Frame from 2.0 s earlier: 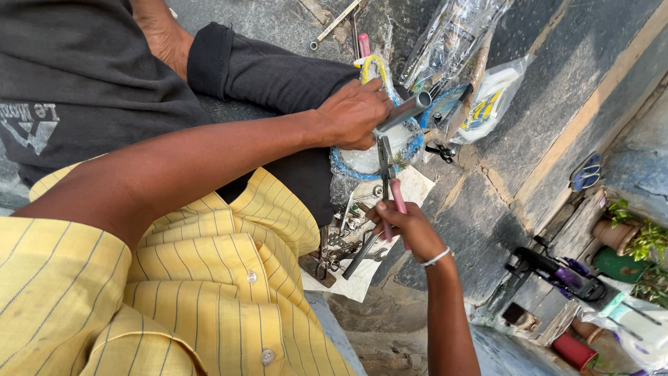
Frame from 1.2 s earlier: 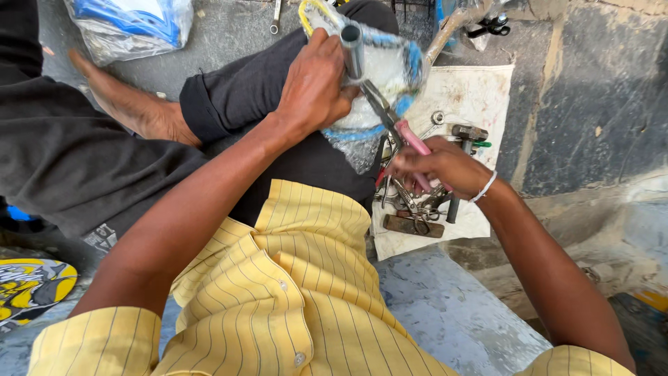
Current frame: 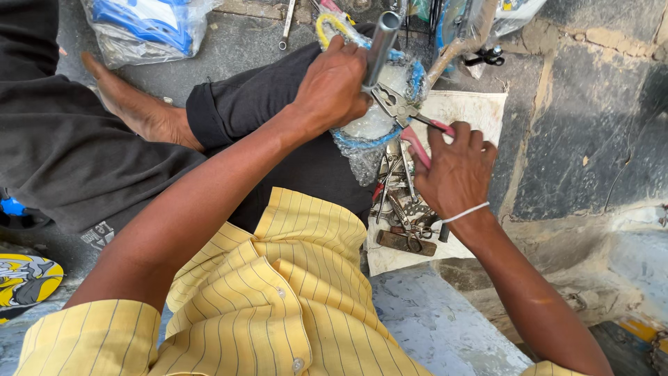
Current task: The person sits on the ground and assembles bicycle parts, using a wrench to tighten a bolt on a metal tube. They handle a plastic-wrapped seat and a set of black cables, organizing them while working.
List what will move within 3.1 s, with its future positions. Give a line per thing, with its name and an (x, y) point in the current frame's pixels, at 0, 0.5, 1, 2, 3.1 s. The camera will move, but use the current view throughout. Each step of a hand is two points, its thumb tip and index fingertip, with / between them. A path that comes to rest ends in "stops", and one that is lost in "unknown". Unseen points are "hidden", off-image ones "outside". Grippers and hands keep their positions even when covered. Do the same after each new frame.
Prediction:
pink-handled pliers: (409, 119) (412, 121) (406, 136) (405, 127) (423, 157)
plastic-wrapped bicycle seat with metal post: (378, 86) (378, 90) (377, 94) (376, 91) (301, 97)
left hand: (355, 98)/(356, 81) (356, 94)/(354, 69) (366, 110)/(364, 72) (353, 100)/(350, 67) (286, 121)/(255, 103)
right hand: (414, 156)/(434, 133) (425, 160)/(442, 132) (428, 182)/(436, 160) (411, 160)/(434, 133) (403, 176)/(422, 172)

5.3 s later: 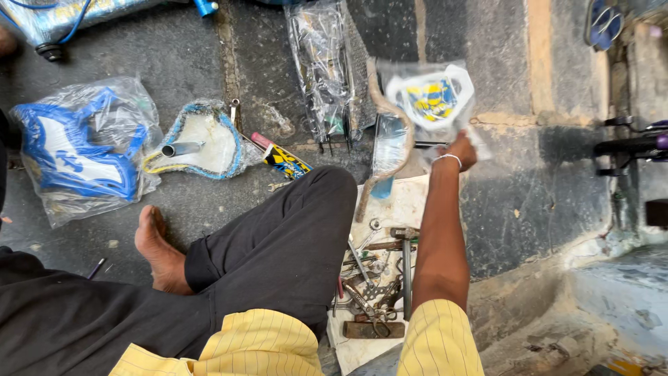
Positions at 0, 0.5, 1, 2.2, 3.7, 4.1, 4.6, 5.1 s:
bagged white backrest with black clamp: (430, 101) (467, 105) outside (111, 140) (104, 159) (101, 153) (104, 160) (120, 143)
right hand: (466, 132)/(459, 139) (561, 184)/(522, 195) (214, 190)/(205, 197) (190, 193)/(190, 199) (202, 226)/(186, 213) (203, 224)/(188, 210) (196, 227)/(185, 215) (189, 221)/(184, 209)

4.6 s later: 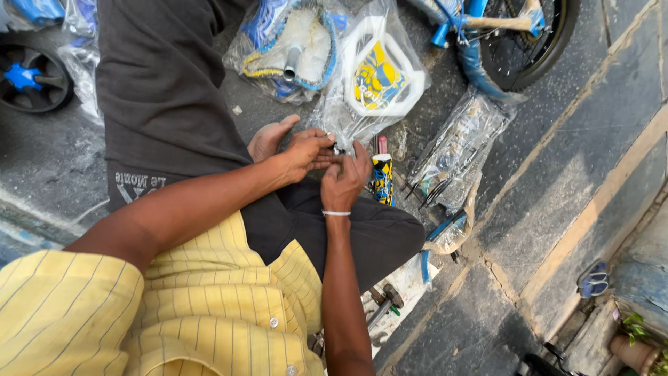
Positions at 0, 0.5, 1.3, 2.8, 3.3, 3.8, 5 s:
plastic-wrapped bicycle seat with metal post: (294, 48) (294, 48) (294, 48) (294, 48) (294, 48) (306, 31) (406, 246)
bagged white backrest with black clamp: (376, 79) (386, 81) (387, 80) (406, 100) (399, 86) (399, 86) (381, 85)
small steel bolt: hidden hidden hidden (349, 175) hidden hidden (383, 171)
left hand: (336, 136)/(333, 140) (337, 128)/(325, 128) (333, 130)/(330, 129) (354, 186)/(359, 166) (315, 108)/(308, 116) (315, 46)/(301, 35) (341, 153)/(329, 137)
right hand: (338, 163)/(343, 150) (337, 154)/(345, 145) (335, 150)/(344, 143) (354, 168)/(346, 162) (356, 168)/(353, 164) (374, 157)/(379, 158) (462, 281)/(458, 257)

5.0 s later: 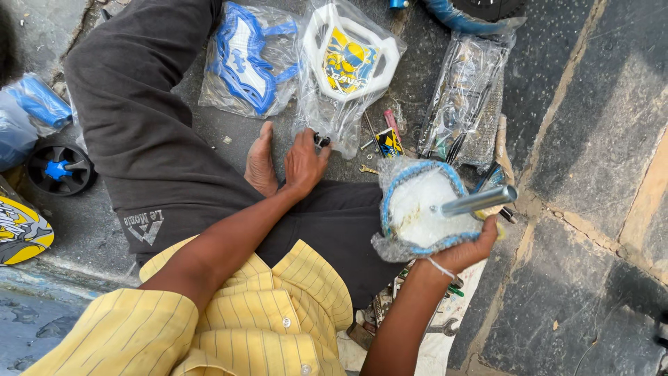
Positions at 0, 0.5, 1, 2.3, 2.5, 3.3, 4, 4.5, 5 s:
plastic-wrapped bicycle seat with metal post: (430, 209) (417, 176) (360, 129) (315, 87) (322, 96) (327, 151) (333, 156) (334, 161) (326, 160)
bagged white backrest with black clamp: (347, 67) (277, 107) (265, 123) (251, 122) (249, 135) (254, 112) (257, 112) (262, 112) (256, 113)
small steel bolt: (367, 144) (367, 144) hidden hidden hidden (337, 134) (338, 139) (336, 156) (331, 160)
left hand: (328, 146)/(312, 137) (347, 70)/(348, 38) (323, 109)/(330, 80) (319, 59)/(297, 60) (324, 73)/(306, 67) (334, 175)/(328, 146) (329, 184)/(324, 150) stops
right hand: (492, 224)/(484, 201) (483, 185)/(471, 174) (409, 114)/(403, 112) (358, 142)/(366, 144) (358, 142)/(365, 147) (349, 120)/(351, 113) (337, 113)/(340, 113) (331, 137)/(335, 135) (339, 146)/(329, 142)

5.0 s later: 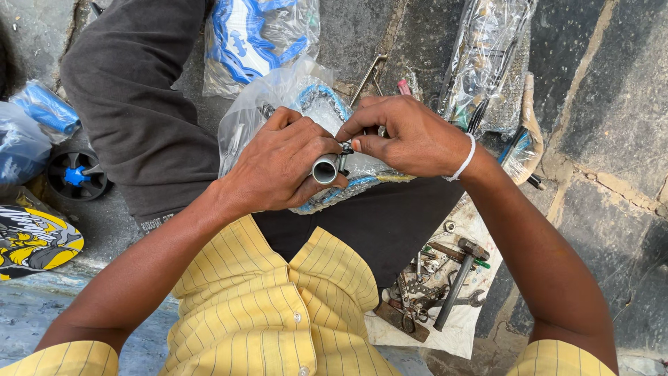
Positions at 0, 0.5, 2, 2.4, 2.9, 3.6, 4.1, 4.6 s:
plastic-wrapped bicycle seat with metal post: (339, 159) (338, 160) (343, 106) (349, 75) (347, 68) (340, 87) (335, 93) (339, 89)
bagged white backrest with black clamp: (261, 113) (262, 115) (249, 123) (264, 123) stops
small steel bolt: (344, 159) (343, 164) (343, 93) (349, 55) (349, 41) hidden hidden hidden
left hand: (346, 190)/(338, 155) (344, 194)/(336, 149) (349, 98)/(324, 83) (352, 39)/outside (358, 21)/(328, 5) (362, 28)/(336, 16) (362, 32)/(339, 18) (368, 38)/(340, 18)
right hand: (352, 147)/(341, 143) (351, 153)/(344, 150) (390, 125)/(395, 122) (383, 134)/(385, 133) (384, 116)/(383, 116) (353, 64)/(362, 49) (348, 66)/(363, 63) (396, 52)/(415, 42)

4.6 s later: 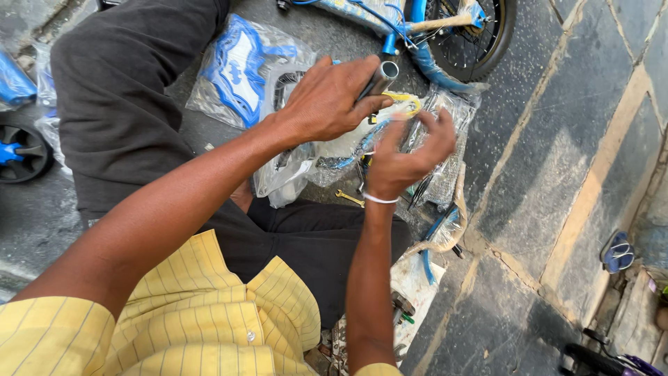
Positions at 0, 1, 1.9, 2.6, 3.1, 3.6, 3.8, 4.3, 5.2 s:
bagged white backrest with black clamp: (284, 144) (286, 145) (286, 145) (286, 143) (280, 143) (275, 142) (281, 160) (286, 158) (276, 161)
metal socket wrench: hidden hidden hidden hidden hidden (344, 151) (344, 151) (358, 145) (441, 168)
left hand: (389, 101)/(370, 80) (388, 104)/(372, 84) (388, 103)/(368, 91) (387, 103)/(364, 94) (384, 98)/(361, 81) (372, 100)/(339, 88) (379, 104)/(356, 96) (372, 97)/(352, 90) (383, 105)/(358, 92)
right hand: (403, 116)/(417, 114) (381, 119)/(391, 121) (372, 117)/(380, 119) (380, 114)/(385, 113) (411, 117)/(414, 110) (417, 132)/(386, 115) (345, 143)/(350, 148) (340, 142)/(342, 143) (413, 143)/(425, 135)

